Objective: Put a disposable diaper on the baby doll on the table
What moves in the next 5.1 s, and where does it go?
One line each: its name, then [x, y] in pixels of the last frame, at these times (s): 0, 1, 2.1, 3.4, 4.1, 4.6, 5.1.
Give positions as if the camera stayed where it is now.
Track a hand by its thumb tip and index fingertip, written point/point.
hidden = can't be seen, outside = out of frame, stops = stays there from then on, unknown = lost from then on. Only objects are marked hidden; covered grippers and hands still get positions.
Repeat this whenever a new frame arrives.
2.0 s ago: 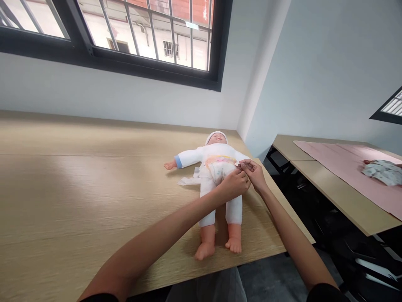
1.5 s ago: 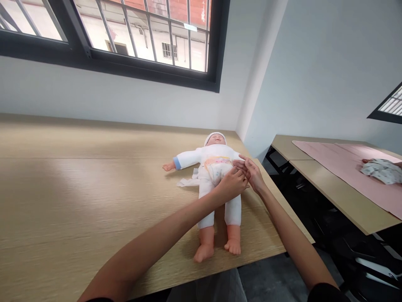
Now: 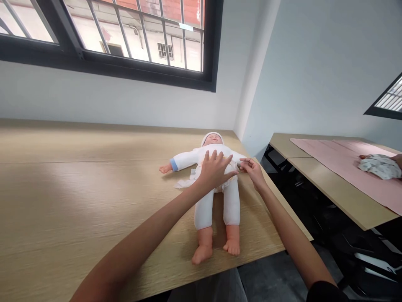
white disposable diaper: [219, 182] [218, 181] [217, 181] [217, 181] [216, 172] stops
left hand: [236, 172]/[230, 158] [235, 173]/[231, 163] [236, 173]/[230, 163] [236, 173]/[231, 163] [200, 160]/[198, 163] [197, 168]/[194, 173] [186, 174]/[183, 170]
right hand: [241, 163]/[240, 161] [238, 168]/[238, 164] [238, 166]/[239, 162] [253, 155]/[249, 157] [253, 156]/[243, 160] stops

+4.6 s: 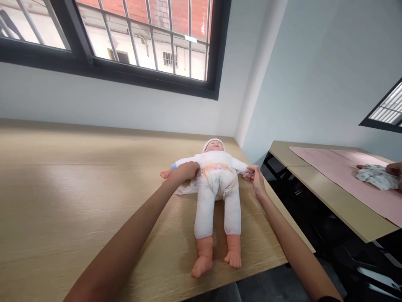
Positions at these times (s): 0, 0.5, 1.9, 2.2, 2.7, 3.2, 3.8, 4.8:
left hand: [199, 174]/[195, 178] [188, 179]/[185, 176] [212, 164]/[209, 167] [209, 171]/[209, 163] [196, 169]/[201, 166] [203, 165]/[205, 159] [213, 168]/[215, 165] [214, 168]/[214, 169]
right hand: [257, 163]/[247, 168] [257, 164]/[247, 169] [240, 171]/[238, 175] stops

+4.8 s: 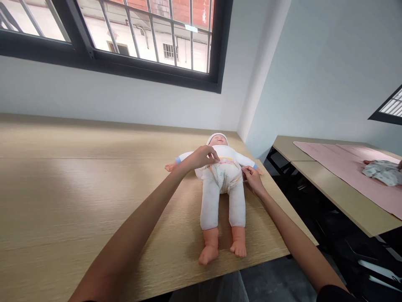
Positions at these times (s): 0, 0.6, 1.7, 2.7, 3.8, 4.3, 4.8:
left hand: [218, 162]/[218, 163] [219, 163]/[218, 162] [216, 165]/[208, 160] [221, 163]/[215, 164] [216, 161]/[217, 160] [216, 163]/[208, 164] [214, 160]/[207, 160]
right hand: [242, 167]/[241, 172] [241, 167]/[242, 172] [232, 162]/[229, 159] [227, 163]/[231, 168] [231, 161]/[227, 159] [233, 164]/[232, 163] [245, 153]/[244, 153]

